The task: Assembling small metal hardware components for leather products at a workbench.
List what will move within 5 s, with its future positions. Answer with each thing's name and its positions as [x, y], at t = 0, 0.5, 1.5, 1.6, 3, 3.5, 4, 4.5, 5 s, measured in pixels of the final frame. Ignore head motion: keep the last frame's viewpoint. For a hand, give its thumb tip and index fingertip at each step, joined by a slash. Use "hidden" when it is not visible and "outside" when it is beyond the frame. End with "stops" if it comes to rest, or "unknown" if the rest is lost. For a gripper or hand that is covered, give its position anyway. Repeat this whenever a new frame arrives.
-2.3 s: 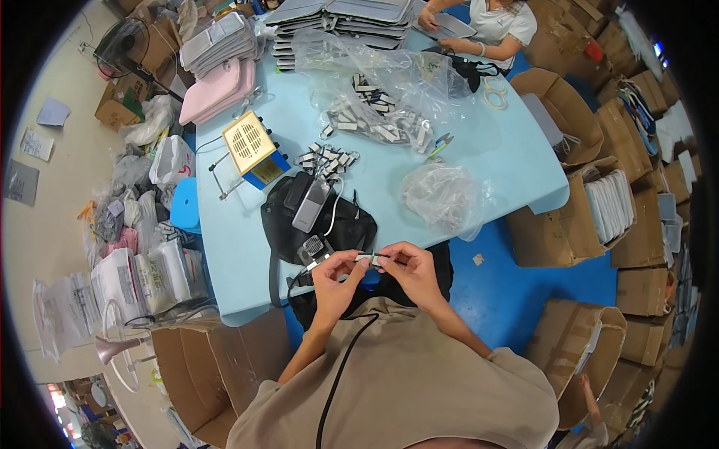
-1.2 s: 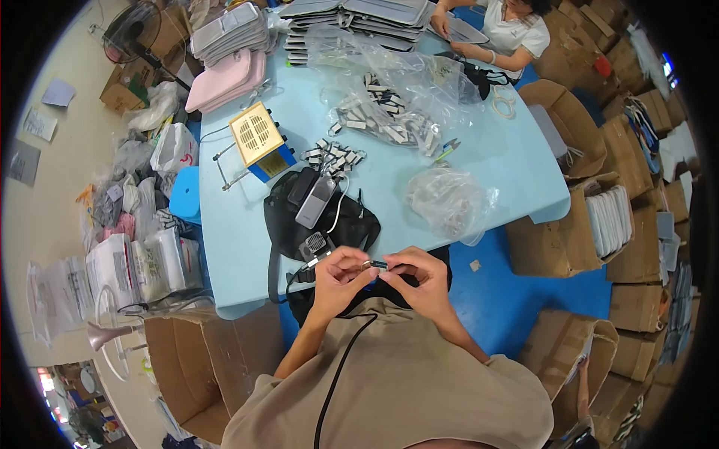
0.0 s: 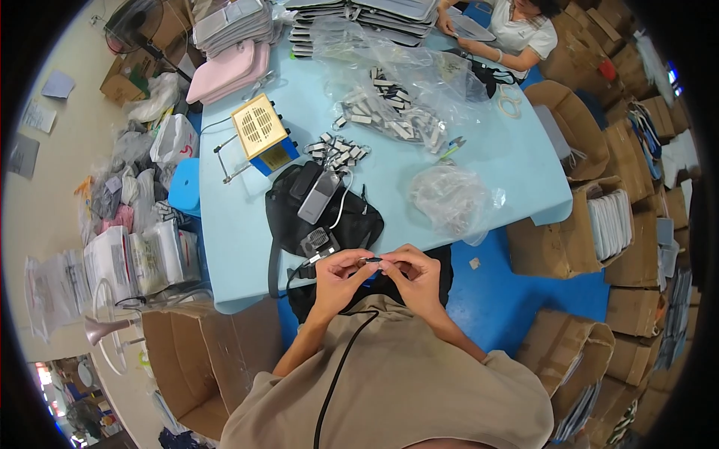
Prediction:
small grey and black strap tab with metal fitting: [373, 259] [225, 195] [222, 165] [221, 165] [221, 165] [208, 163] [246, 206] [296, 237] [311, 240]
left hand: [373, 267]/[370, 253] [227, 199]/[223, 192] [222, 163]/[221, 162] [222, 163]/[221, 162] [219, 163]/[218, 161] [207, 164]/[205, 163] [248, 211]/[245, 198] [297, 240]/[291, 228] [311, 246]/[303, 234]
right hand: [384, 266]/[382, 256] [402, 249]/[401, 245] [376, 250]/[374, 244] [377, 250]/[374, 244] [380, 248]/[379, 243] [381, 249]/[379, 244] [354, 247]/[351, 240] [311, 256]/[317, 221] [320, 252]/[327, 227]

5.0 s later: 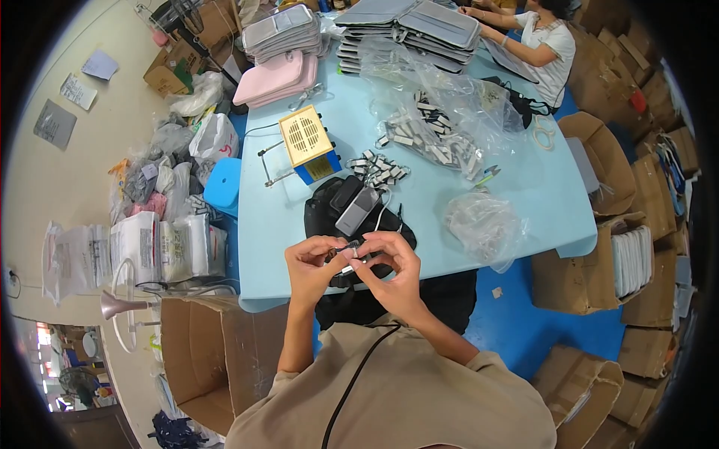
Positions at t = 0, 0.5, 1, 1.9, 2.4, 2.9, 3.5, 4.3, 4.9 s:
small grey and black strap tab with metal fitting: [349, 248] [365, 262] [389, 273] [365, 194] [394, 180] [401, 247] [369, 162] hidden hidden
left hand: [348, 254]/[341, 242] [361, 263]/[364, 259] [384, 276]/[387, 270] [377, 196]/[376, 192] [393, 175]/[393, 172] [398, 244]/[398, 238] [366, 162]/[364, 159] [428, 130]/[432, 121] [451, 124]/[443, 119]
right hand: [357, 261]/[366, 238] [369, 272]/[378, 253] [389, 279]/[399, 258] [447, 264]/[450, 261] [464, 254]/[469, 244] [406, 257]/[407, 254] [523, 254]/[516, 251] [466, 229]/[466, 221] [452, 223]/[456, 219]

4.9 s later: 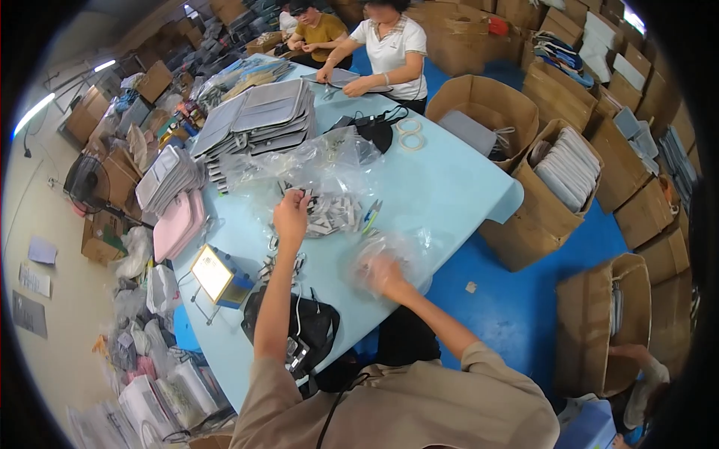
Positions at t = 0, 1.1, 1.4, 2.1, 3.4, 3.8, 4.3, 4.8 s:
small grey and black strap tab with metal fitting: [306, 194] [351, 344] [344, 346] [332, 351] [326, 356] [326, 356] [198, 324] [202, 312]
left hand: [308, 197]/[300, 197] [345, 350]/[344, 343] [331, 350]/[338, 340] [336, 358]/[328, 358] [331, 358]/[325, 346] [327, 360]/[326, 352] [199, 327]/[197, 324] [199, 311]/[200, 311]
right hand: [363, 274]/[365, 268] [354, 353]/[349, 341] [350, 348]/[346, 340] [338, 354]/[335, 348] [337, 360]/[332, 354] [334, 358]/[331, 351] [321, 348]/[323, 351] [331, 344]/[334, 347]

